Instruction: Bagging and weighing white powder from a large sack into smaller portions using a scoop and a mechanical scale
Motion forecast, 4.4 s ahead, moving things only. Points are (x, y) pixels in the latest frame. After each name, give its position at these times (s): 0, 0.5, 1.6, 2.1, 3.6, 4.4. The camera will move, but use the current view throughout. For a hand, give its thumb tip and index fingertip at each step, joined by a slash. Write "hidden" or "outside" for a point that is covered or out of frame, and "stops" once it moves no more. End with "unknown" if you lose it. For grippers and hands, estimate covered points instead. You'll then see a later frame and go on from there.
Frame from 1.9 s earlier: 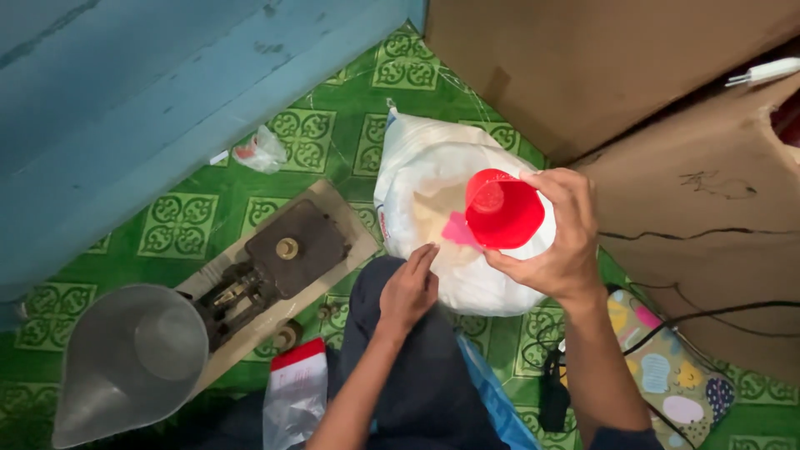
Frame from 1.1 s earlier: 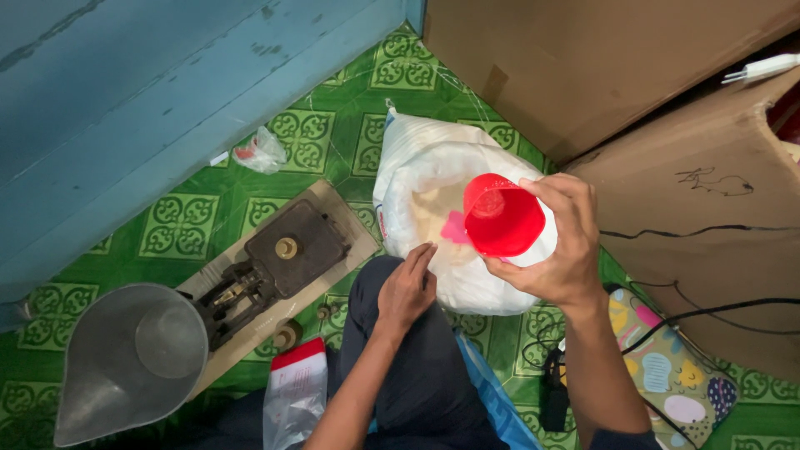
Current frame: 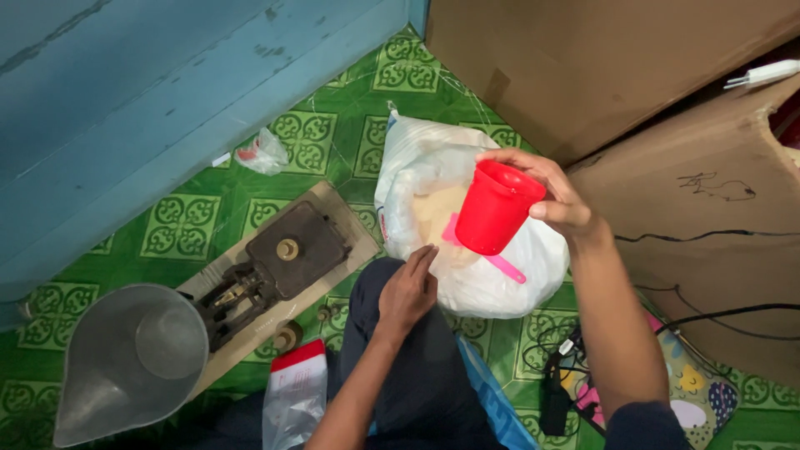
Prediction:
red plastic cup: (498, 207) (497, 196) (463, 174) hidden (478, 174) (478, 174)
pink plastic scoop: (490, 256) (490, 256) (490, 256) (490, 256) (450, 189) (435, 214)
small clear plastic bag: (442, 260) (445, 260) (442, 256) (442, 254) (405, 242) (404, 243)
left hand: (427, 270)/(439, 246) (428, 270)/(440, 247) (427, 269)/(436, 248) (425, 269)/(436, 246) (400, 260)/(397, 232) (397, 258)/(394, 231)
right hand: (535, 221)/(482, 159) (499, 214)/(507, 168) (478, 186)/(472, 166) (495, 191)/(471, 171) (477, 217)/(475, 199) (492, 231)/(472, 220)

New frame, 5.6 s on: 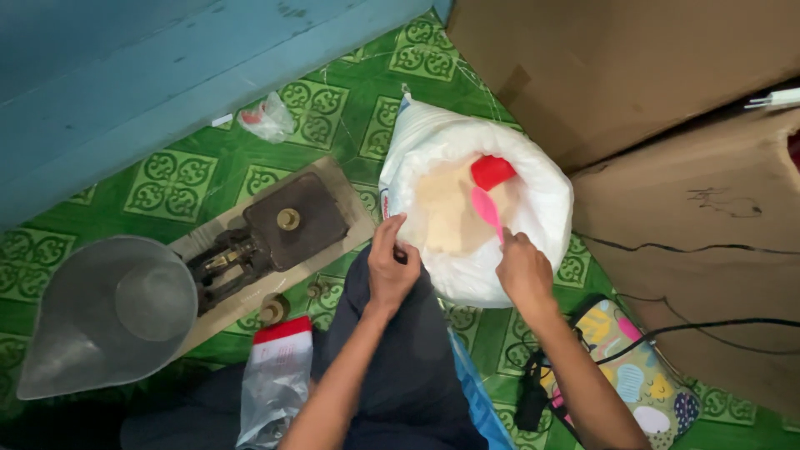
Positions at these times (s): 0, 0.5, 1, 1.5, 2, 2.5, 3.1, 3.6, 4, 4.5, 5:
pink plastic scoop: (490, 214) (460, 221) (470, 218) (494, 216) (481, 210) (467, 205) (455, 208) (468, 234) (450, 239) (447, 248) (447, 248)
small clear plastic bag: (411, 231) (399, 218) (419, 217) (427, 213) (431, 217) (432, 218) (426, 218) (394, 210) (333, 210) (96, 339) outside
left hand: (402, 244)/(404, 215) (389, 234)/(391, 197) (424, 232)/(427, 196) (435, 227)/(433, 189) (442, 233)/(440, 190) (441, 237)/(439, 189) (437, 239)/(434, 190) (403, 230)/(393, 185) (354, 234)/(339, 169) (158, 329)/(120, 245) outside
right hand: (508, 251)/(508, 234) (466, 255)/(468, 235) (481, 238)/(485, 228) (523, 232)/(521, 221) (510, 215)/(505, 206) (488, 207)/(490, 200) (470, 195)/(486, 188) (481, 221)/(487, 223) (455, 205)/(459, 211) (441, 224)/(452, 192) (68, 295)/(73, 261)

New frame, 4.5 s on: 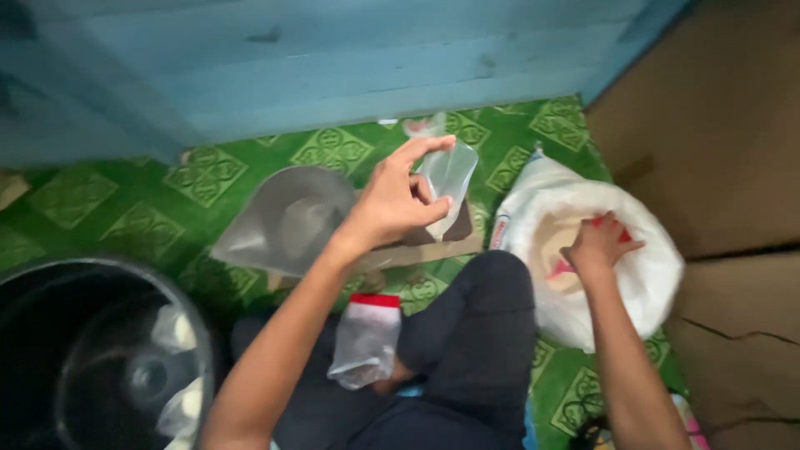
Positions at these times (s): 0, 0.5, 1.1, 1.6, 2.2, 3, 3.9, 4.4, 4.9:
small clear plastic bag: (448, 185) (333, 189) (332, 215) (355, 207) (352, 201) (351, 201) (344, 201) (337, 213) (337, 213)
left hand: (443, 207)/(453, 144) (302, 203)/(318, 147) (299, 229)/(322, 189) (337, 219)/(349, 175) (331, 216)/(328, 173) (335, 207)/(325, 176) (328, 198)/(317, 168) (546, 250)/(548, 224) (582, 255)/(570, 232)
right hand: (568, 251)/(586, 228) (370, 172)/(380, 153) (349, 204)/(343, 178) (358, 206)/(365, 180) (351, 185)/(351, 183) (356, 202)/(354, 196) (348, 201)/(350, 196) (518, 229)/(513, 212) (684, 259)/(625, 233)

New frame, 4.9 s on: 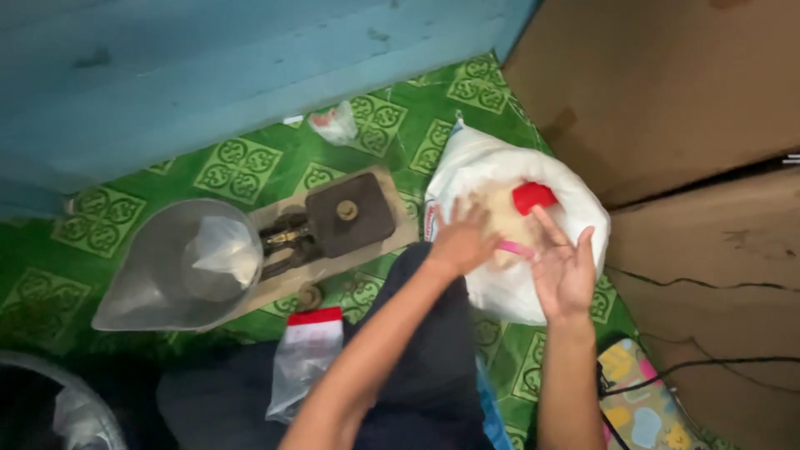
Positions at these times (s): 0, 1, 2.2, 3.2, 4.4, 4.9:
pink plastic scoop: (511, 247) (511, 209) (486, 224) (502, 238) (518, 237) (519, 220)
left hand: (501, 237)/(489, 212) (454, 254)/(457, 249) (451, 249)/(457, 247) (447, 250)/(454, 248) stops
right hand: (594, 229)/(538, 208) (529, 258)/(528, 235) (486, 261)/(492, 241) (524, 264)/(518, 262) (530, 263)/(533, 256) (543, 246)/(549, 236)

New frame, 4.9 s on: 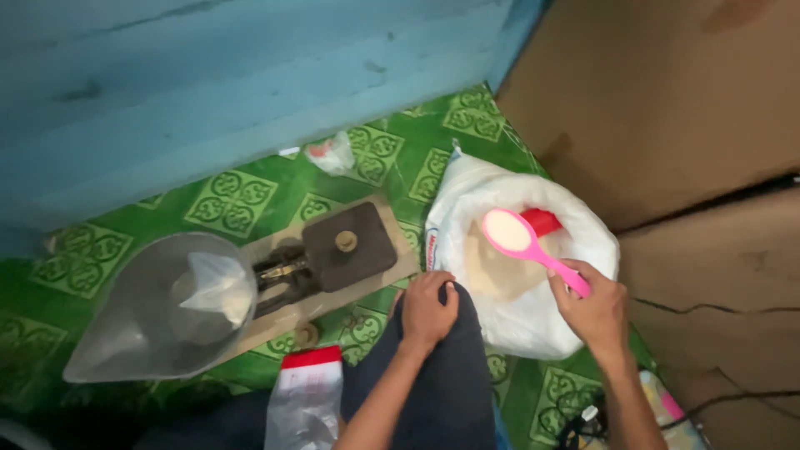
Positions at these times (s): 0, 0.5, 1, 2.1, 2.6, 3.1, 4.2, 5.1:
pink plastic scoop: (528, 247) (407, 237) (290, 258) (231, 277) (207, 286) (185, 291) (174, 295) (419, 246)
small clear plastic bag: (218, 286) (218, 286) (218, 286) (204, 286) (202, 290) (210, 294) (195, 302) (202, 295)
left hand: (450, 284)/(454, 281) (397, 356)/(401, 341) (186, 319)/(194, 300) (169, 313)/(164, 277) (174, 319)/(160, 283) (176, 323)/(169, 281) (138, 323)/(121, 280) (343, 434)/(352, 408)
right hand: (554, 275)/(560, 264) (442, 253)/(446, 238) (321, 261)/(329, 247) (252, 280)/(270, 257) (228, 285)/(240, 262) (203, 291)/(220, 266) (201, 304)/(208, 290) (447, 272)/(455, 250)

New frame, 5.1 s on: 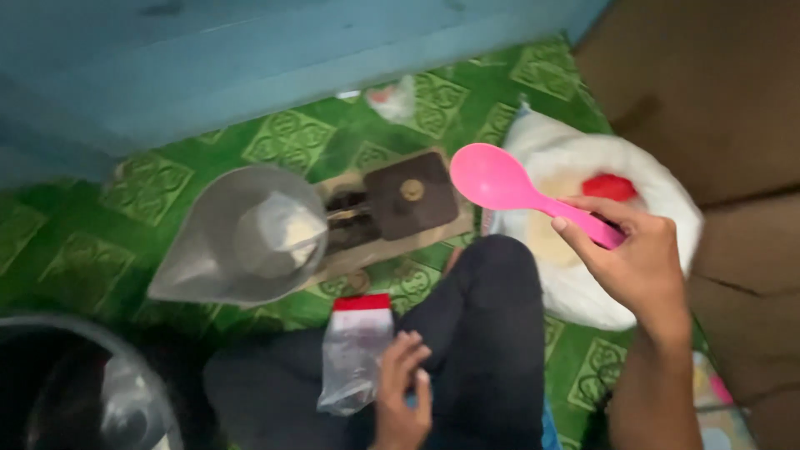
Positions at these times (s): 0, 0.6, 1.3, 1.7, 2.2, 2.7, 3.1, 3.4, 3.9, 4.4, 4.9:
pink plastic scoop: (525, 194) (581, 232) (577, 227) (576, 235) (589, 233) (592, 234) (573, 230) (503, 238) (334, 240) (285, 217) (269, 228)
small clear plastic bag: (291, 228) (291, 228) (291, 228) (291, 228) (291, 228) (291, 228) (291, 228) (291, 228) (291, 228) (275, 239) (282, 240)
left hand: (419, 372)/(426, 350) (499, 445)/(472, 377) (506, 440)/(473, 374) (506, 439)/(473, 375) (508, 436)/(474, 372) (500, 438)/(471, 370) (500, 433)/(475, 369) (467, 416)/(464, 376) (264, 344)/(272, 324) (258, 295)/(205, 250) (289, 289)/(224, 237)
right hand: (556, 223)/(565, 202) (588, 265)/(586, 251) (588, 254)/(587, 238) (599, 263)/(590, 257) (604, 264)/(603, 249) (608, 262)/(608, 251) (605, 262)/(607, 245) (553, 270)/(558, 247) (378, 255)/(381, 234) (315, 224)/(325, 197) (300, 229)/(302, 212)

